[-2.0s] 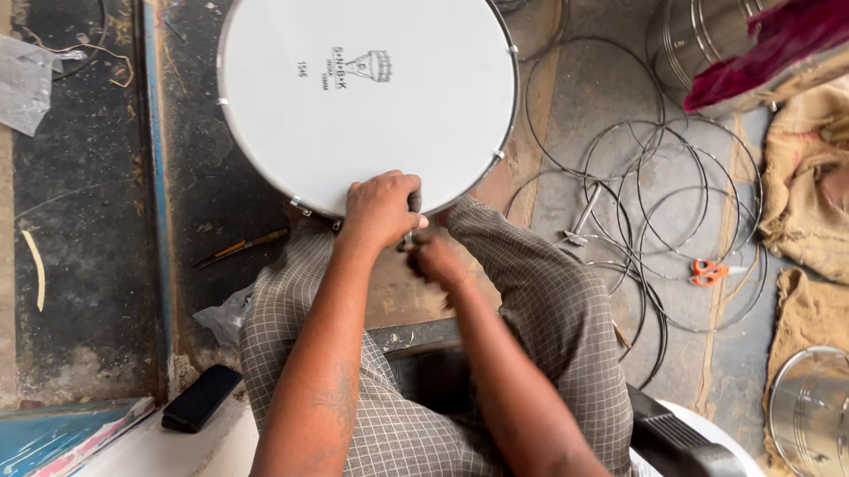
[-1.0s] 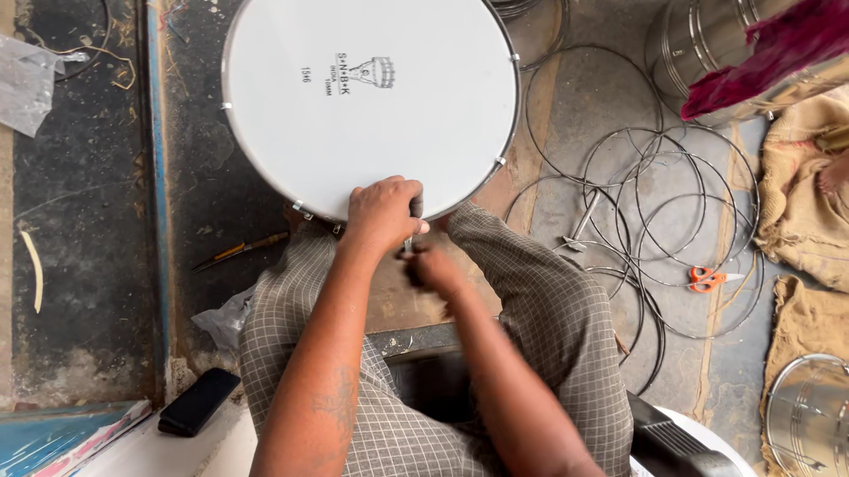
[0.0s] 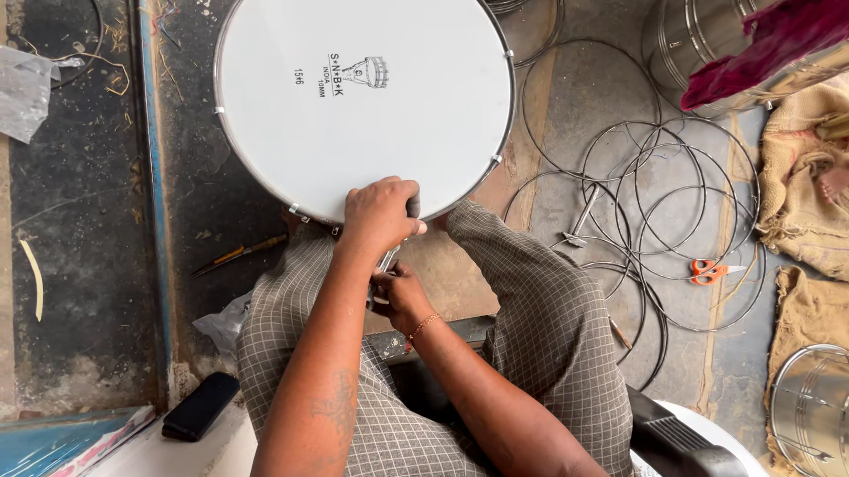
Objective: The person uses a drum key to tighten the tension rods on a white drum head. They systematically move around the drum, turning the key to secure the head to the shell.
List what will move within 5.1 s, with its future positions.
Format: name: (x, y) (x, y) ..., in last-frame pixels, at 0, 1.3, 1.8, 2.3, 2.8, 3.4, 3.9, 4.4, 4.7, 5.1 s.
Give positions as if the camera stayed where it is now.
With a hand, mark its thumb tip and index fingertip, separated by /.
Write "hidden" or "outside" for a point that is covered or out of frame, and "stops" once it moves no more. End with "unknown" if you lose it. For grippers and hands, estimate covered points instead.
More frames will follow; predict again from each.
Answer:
small metal wrench (drum key): (383, 265) (399, 252) hidden hidden hidden (444, 240) (446, 239) (449, 237) (418, 262) (429, 254)
right hand: (374, 271)/(378, 268) (386, 258)/(385, 246) (379, 241)/(374, 235) (381, 254)/(375, 249) (379, 239)/(372, 234) (433, 240)/(442, 255) (382, 246)/(371, 244) (443, 239)/(444, 253) (416, 272)/(411, 272) (388, 245)/(380, 240)

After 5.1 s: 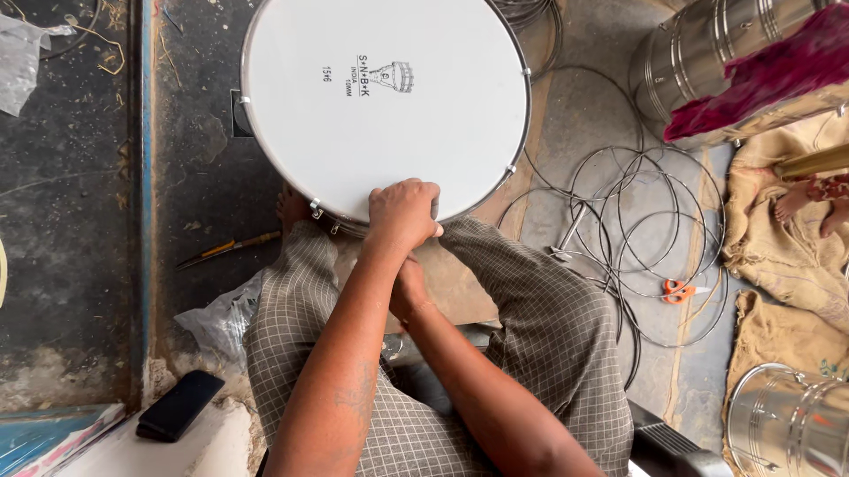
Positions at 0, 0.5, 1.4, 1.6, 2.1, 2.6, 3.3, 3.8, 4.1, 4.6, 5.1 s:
small metal wrench (drum key): (426, 260) (438, 252) (352, 249) (351, 244) (439, 241) (405, 260) (409, 257) (412, 255) (413, 254) (413, 263) (409, 261)
right hand: (388, 249)/(379, 244) (440, 261)/(437, 261) (363, 252)/(363, 245) (361, 248)/(364, 241) (433, 246)/(433, 262) (387, 262)/(382, 259) (438, 250)/(438, 260) (382, 244)/(374, 241) (414, 264)/(403, 253) (414, 274)/(409, 276) (385, 246)/(379, 240)

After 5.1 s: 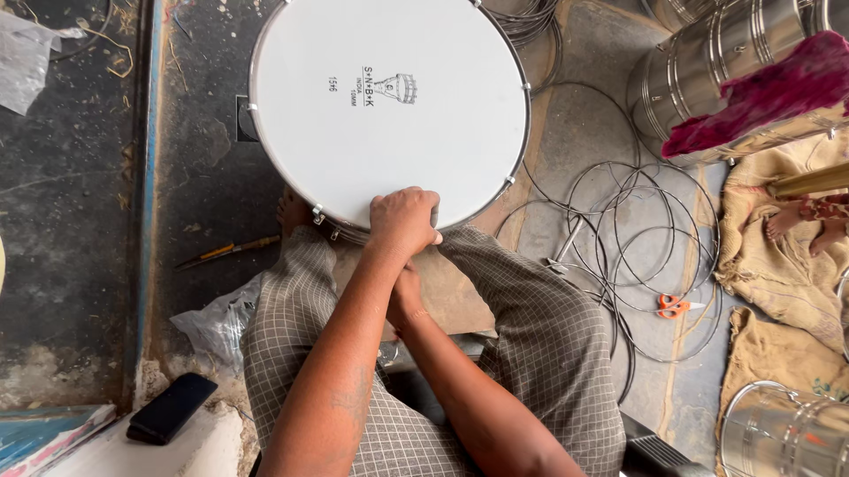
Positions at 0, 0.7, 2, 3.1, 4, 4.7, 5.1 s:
small metal wrench (drum key): (408, 273) (403, 271) (390, 286) (403, 271) hidden hidden hidden
right hand: (385, 257)/(379, 251) (395, 282)/(390, 280) (384, 268)/(376, 264) (399, 281)/(394, 281) (438, 277)/(447, 283) (378, 257)/(372, 252) (382, 245)/(372, 237)

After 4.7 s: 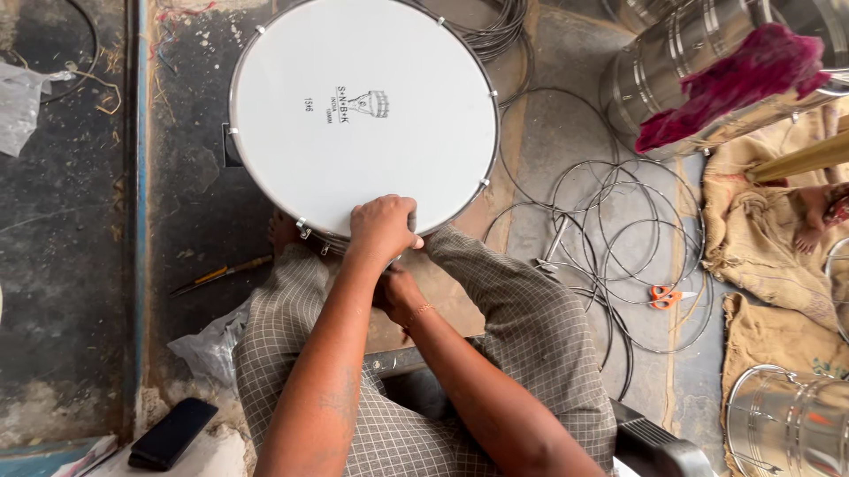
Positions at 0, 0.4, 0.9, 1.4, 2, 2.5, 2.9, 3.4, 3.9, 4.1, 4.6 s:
small metal wrench (drum key): hidden hidden (337, 266) (389, 280) (421, 258) (444, 244) (483, 180) (441, 225) (406, 244) (409, 246) (417, 249)
left hand: (419, 246)/(407, 225) (421, 247)/(408, 230) (421, 248)/(406, 232) (421, 248)/(408, 231) (418, 222)/(409, 210) (268, 160)/(251, 171) (317, 210)/(315, 216) (409, 250)/(393, 185) (431, 231)/(412, 215) (424, 233)/(405, 225) (424, 234)/(401, 224)
right hand: (373, 269)/(367, 264) (373, 256)/(364, 249) (365, 257)/(360, 254) (384, 269)/(376, 269) (420, 264)/(419, 273) (443, 230)/(439, 232) (475, 175)/(471, 183) (431, 239)/(433, 234) (380, 244)/(375, 244) (377, 246)/(368, 248) (419, 255)/(422, 266)

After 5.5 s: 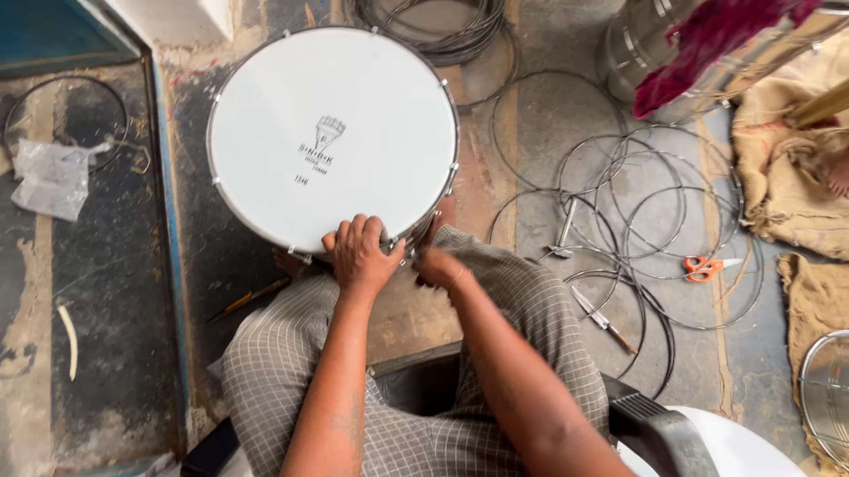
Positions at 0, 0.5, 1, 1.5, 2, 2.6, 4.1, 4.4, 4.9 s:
small metal wrench (drum key): (414, 261) (418, 256) (421, 251) hidden hidden (347, 283) hidden hidden (407, 279)
right hand: (409, 274)/(414, 277) (369, 261)/(364, 263) (421, 258)/(430, 260) (371, 265)/(366, 263) (413, 258)/(420, 264) (372, 261)/(366, 259) (366, 271)/(367, 262) (390, 266)/(383, 268) (399, 296)/(399, 287)

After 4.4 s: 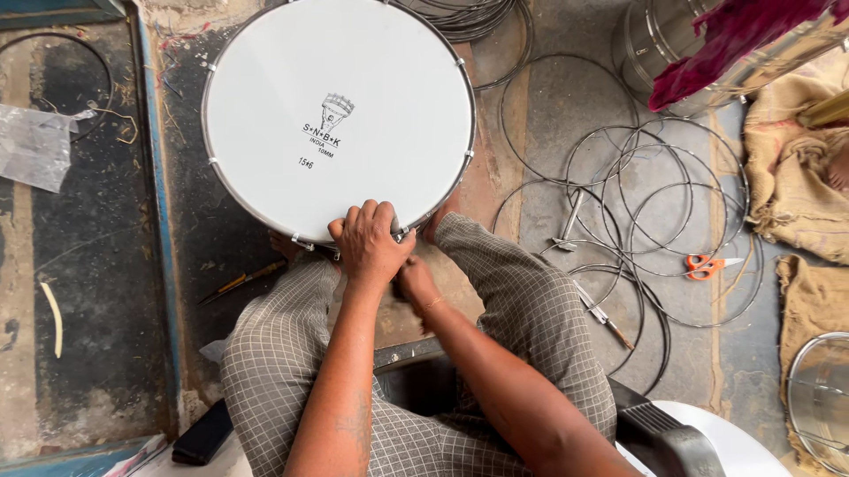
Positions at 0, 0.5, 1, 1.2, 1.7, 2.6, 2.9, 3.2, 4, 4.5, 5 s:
small metal wrench (drum key): hidden (410, 269) (353, 268) (414, 261) (408, 271) (415, 273) (418, 274) (416, 276) (411, 279) (353, 268) (379, 275)
right hand: (394, 256)/(386, 257) (401, 287)/(401, 277) (379, 253)/(374, 248) (412, 256)/(406, 258) (402, 270)/(399, 273) (421, 259)/(423, 267) (413, 281)/(411, 284) (383, 258)/(374, 260) (408, 286)/(405, 290) (370, 257)/(370, 246) (424, 256)/(426, 264)

